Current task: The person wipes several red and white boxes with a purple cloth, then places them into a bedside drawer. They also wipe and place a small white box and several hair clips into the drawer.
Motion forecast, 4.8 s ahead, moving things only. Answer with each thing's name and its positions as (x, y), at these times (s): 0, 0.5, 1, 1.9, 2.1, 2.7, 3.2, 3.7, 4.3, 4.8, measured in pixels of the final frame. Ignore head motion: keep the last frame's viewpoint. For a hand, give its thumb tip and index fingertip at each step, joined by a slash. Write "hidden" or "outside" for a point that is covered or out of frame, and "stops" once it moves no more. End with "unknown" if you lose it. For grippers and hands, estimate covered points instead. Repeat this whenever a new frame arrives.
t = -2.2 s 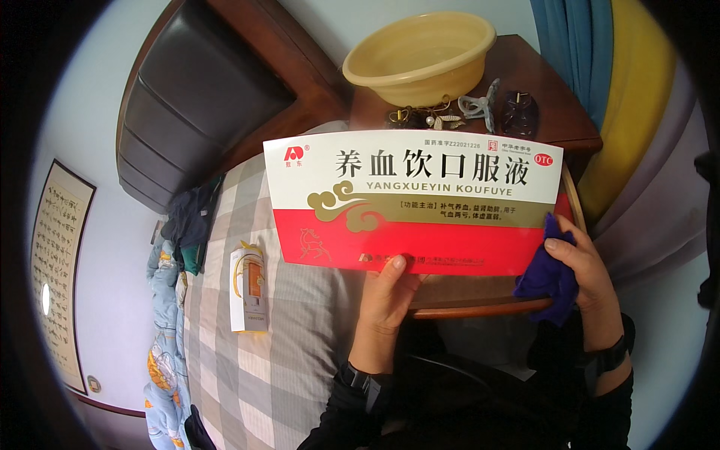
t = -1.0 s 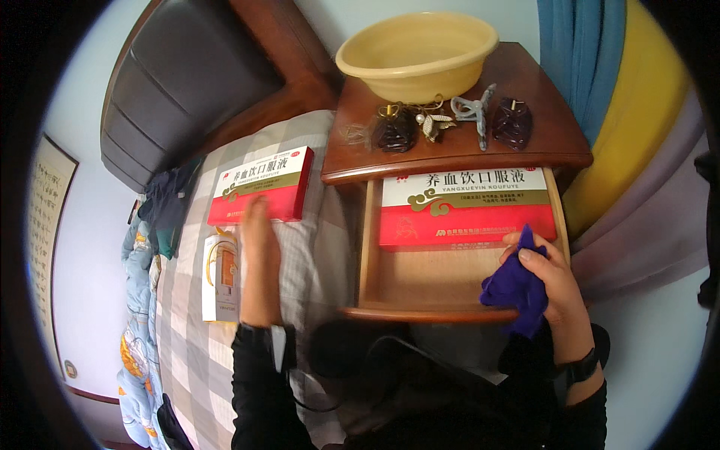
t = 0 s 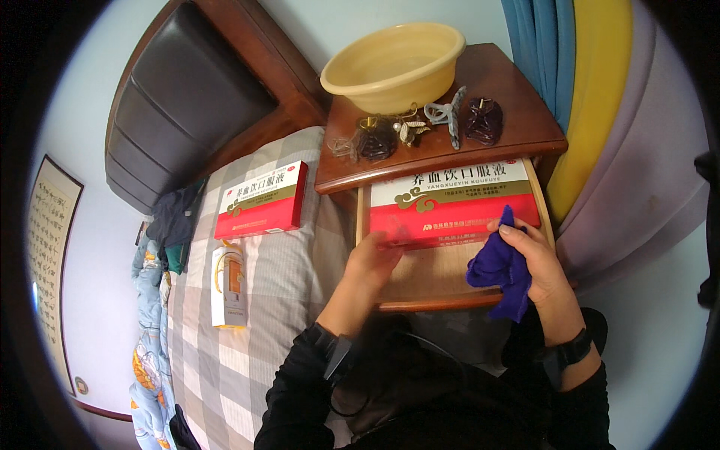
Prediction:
red and white medicine box: (452, 206) (451, 204) (430, 231) (247, 190) (251, 188) (261, 194) stops
red and white medicine box: hidden hidden (447, 201) (447, 201) (447, 201) (447, 201) (451, 206) (450, 203) (448, 201) (438, 227)
purple cloth: (501, 265) (502, 266) (546, 251) (547, 246) (549, 246) (545, 254) (536, 253) (532, 256) (533, 253) (560, 246)
left hand: (380, 229)/(387, 225) (387, 214)/(393, 217) (364, 239)/(370, 236) (215, 227)/(215, 223) (209, 215)/(208, 210) (395, 234)/(394, 230) (386, 233)/(388, 230) (368, 227)/(375, 227) (408, 213)/(411, 216) (372, 244)/(377, 240)
right hand: (502, 227)/(492, 225) (505, 227)/(495, 224) (579, 197)/(556, 191) (573, 193)/(553, 190) (572, 195)/(553, 192) (569, 199)/(550, 201) (551, 205)/(541, 210) (550, 204)/(537, 209) (551, 201)/(538, 207) (595, 195)/(580, 192)

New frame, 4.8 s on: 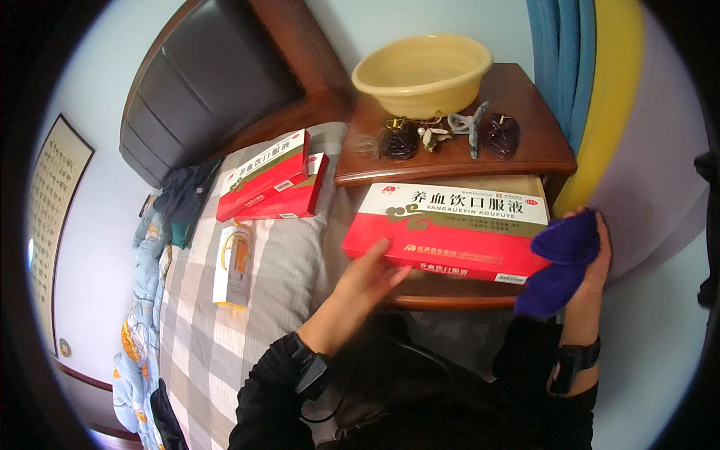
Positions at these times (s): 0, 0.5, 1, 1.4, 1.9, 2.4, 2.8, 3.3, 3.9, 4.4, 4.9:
red and white medicine box: (448, 231) (299, 160) (261, 163) stops
purple cloth: (560, 259) (555, 260) (553, 262) (480, 255) (512, 291) (415, 293) (558, 264) (540, 240) (460, 260) (440, 270) (506, 268)
wooden drawer: (456, 289) (456, 289) (456, 289) (456, 289) (444, 243) (444, 242) (450, 243) (449, 223) (449, 219) (442, 222) (447, 220)
left hand: (384, 239)/(389, 236) (236, 215)/(240, 212) (245, 192)/(249, 188) (337, 275)/(340, 267) (356, 268)/(367, 279) (351, 267)/(362, 274) (357, 264)/(364, 269) (416, 248)/(403, 242) (396, 256)/(398, 248) (361, 222)/(369, 224) (389, 248)/(382, 241)
right hand: (597, 215)/(583, 211) (585, 213)/(572, 213) (575, 215)/(563, 217) (476, 243)/(481, 228) (513, 287)/(511, 269) (417, 293)/(419, 275) (561, 253)/(571, 245) (532, 232)/(551, 217) (460, 269)/(463, 236) (425, 261)/(429, 238) (507, 258)/(511, 232)

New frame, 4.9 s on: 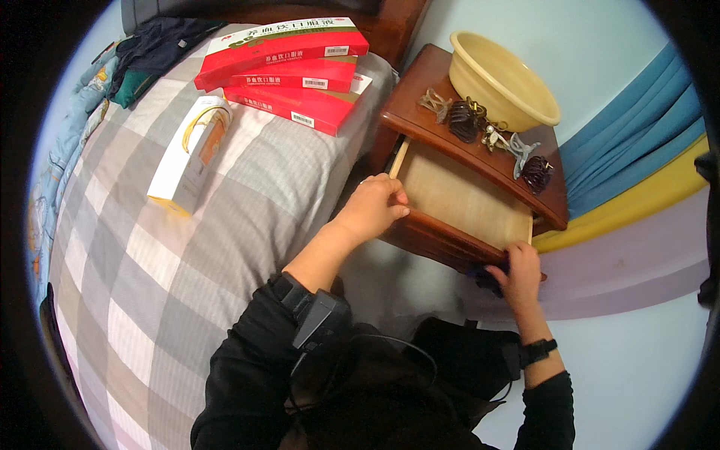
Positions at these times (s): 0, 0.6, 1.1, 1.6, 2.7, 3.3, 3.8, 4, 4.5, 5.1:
purple cloth: (489, 276) (429, 269) (492, 282) (432, 262) (462, 274) (460, 262) (477, 275) (510, 296) (381, 259) (477, 278)
wooden drawer: (459, 211) (461, 215) (453, 216) (457, 219) (455, 217) (452, 219) (462, 221) (465, 232) (477, 226) (487, 226)
left hand: (405, 212)/(399, 202) (396, 215)/(391, 208) (401, 221)/(395, 214) (398, 216)/(392, 208) (395, 228)/(390, 219) (396, 218)/(393, 210) (395, 227)/(389, 216) (398, 226)/(390, 215) (444, 238)/(428, 229) (434, 222)/(421, 215)
right hand: (492, 268)/(509, 250) (416, 246)/(440, 226) (490, 280)/(504, 253) (425, 250)/(440, 218) (457, 275)/(467, 246) (458, 264)/(469, 247) (476, 275)/(486, 264) (521, 291)/(532, 290) (405, 232)/(397, 221) (495, 276)/(496, 272)

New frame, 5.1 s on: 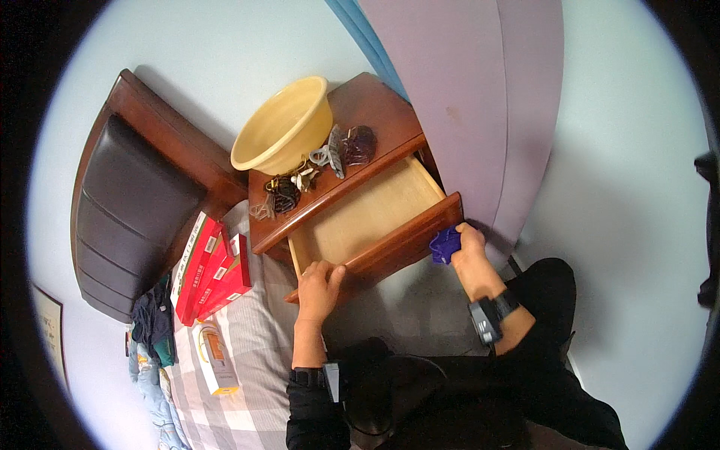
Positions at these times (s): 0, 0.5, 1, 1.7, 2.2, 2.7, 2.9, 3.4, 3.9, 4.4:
purple cloth: (446, 244) (478, 145) (472, 225) (435, 177) (314, 276) (344, 262) (398, 228) (349, 272) (423, 251) (343, 249)
wooden drawer: (369, 228) (374, 230) (376, 228) (366, 226) (352, 241) (336, 248) (339, 250) (337, 248) (352, 253) (354, 259)
left hand: (341, 268)/(333, 271) (372, 280)/(344, 281) (369, 278)/(343, 278) (367, 267)/(344, 266) (277, 304)/(279, 294) (300, 305)/(307, 287) (308, 294)/(309, 286) (312, 276)/(300, 275) (362, 312)/(345, 305) (358, 329)/(350, 321)
right hand: (455, 226)/(457, 220) (468, 148)/(474, 132) (465, 214)/(465, 207) (436, 176)/(442, 167) (322, 292)/(311, 279) (360, 265)/(340, 256) (406, 233)/(388, 221) (356, 274)/(340, 261) (418, 246)/(408, 233) (351, 251)/(339, 227)

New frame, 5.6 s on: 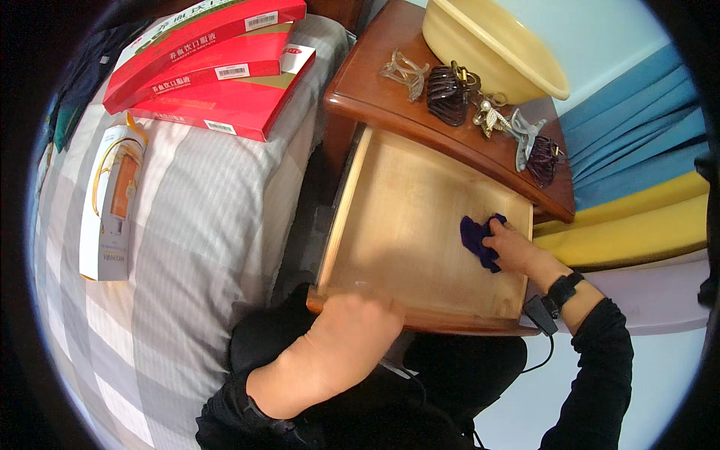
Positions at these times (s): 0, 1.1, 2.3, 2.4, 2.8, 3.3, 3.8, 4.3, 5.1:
purple cloth: (480, 240) (404, 257) (530, 315) (544, 319) (402, 292) (513, 301) (356, 258) (505, 292) (476, 276)
wooden drawer: (425, 236) (434, 235) (453, 246) (452, 246) (442, 239) (448, 238) (452, 241) (452, 229) (394, 192)
left hand: (385, 335)/(377, 322) (391, 331)/(384, 313) (386, 303)/(378, 282) (385, 299)/(378, 279) (387, 292)/(381, 272) (345, 273)/(343, 254) (334, 256)/(333, 237) (337, 243)/(333, 227) (263, 117)/(262, 112)
right hand: (500, 260)/(486, 245) (442, 266)/(424, 257) (535, 332)/(539, 323) (550, 332)/(558, 323) (415, 314)/(409, 302) (512, 314)/(518, 302) (369, 276)/(357, 260) (522, 292)/(526, 277) (510, 270)/(518, 240)

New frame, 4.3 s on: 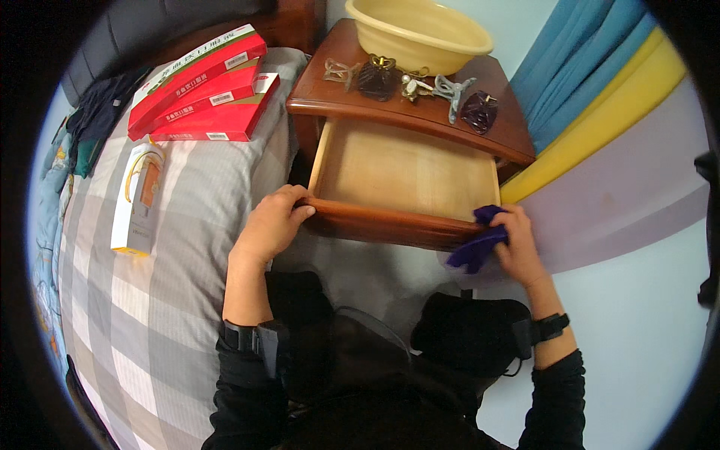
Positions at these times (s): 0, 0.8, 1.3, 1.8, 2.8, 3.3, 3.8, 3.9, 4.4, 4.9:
red and white medicine box: (193, 77) (193, 77) (198, 78) (189, 75) (361, 143) (417, 211) (407, 245) (403, 250) (383, 239) (372, 237)
purple cloth: (478, 241) (427, 215) (447, 212) (446, 208) (481, 211) (506, 190) (460, 319) (462, 291) (434, 314) (486, 148)
wooden drawer: (403, 183) (348, 164) stops
left hand: (309, 208)/(306, 198) (245, 125)/(245, 123) (137, 121)/(129, 141) (125, 108)/(128, 109) (218, 198)/(216, 161) (338, 301)/(321, 271) (368, 327)/(374, 309) (366, 328)/(376, 316) (348, 331)/(343, 309) (343, 327)/(334, 307)
right hand: (498, 241)/(493, 221) (458, 205)/(459, 176) (471, 204)/(469, 186) (503, 182)/(473, 170) (507, 167)/(493, 148) (530, 176)/(528, 161) (436, 326)/(464, 308) (472, 255)/(487, 240) (402, 332)/(426, 312) (464, 132)/(478, 128)

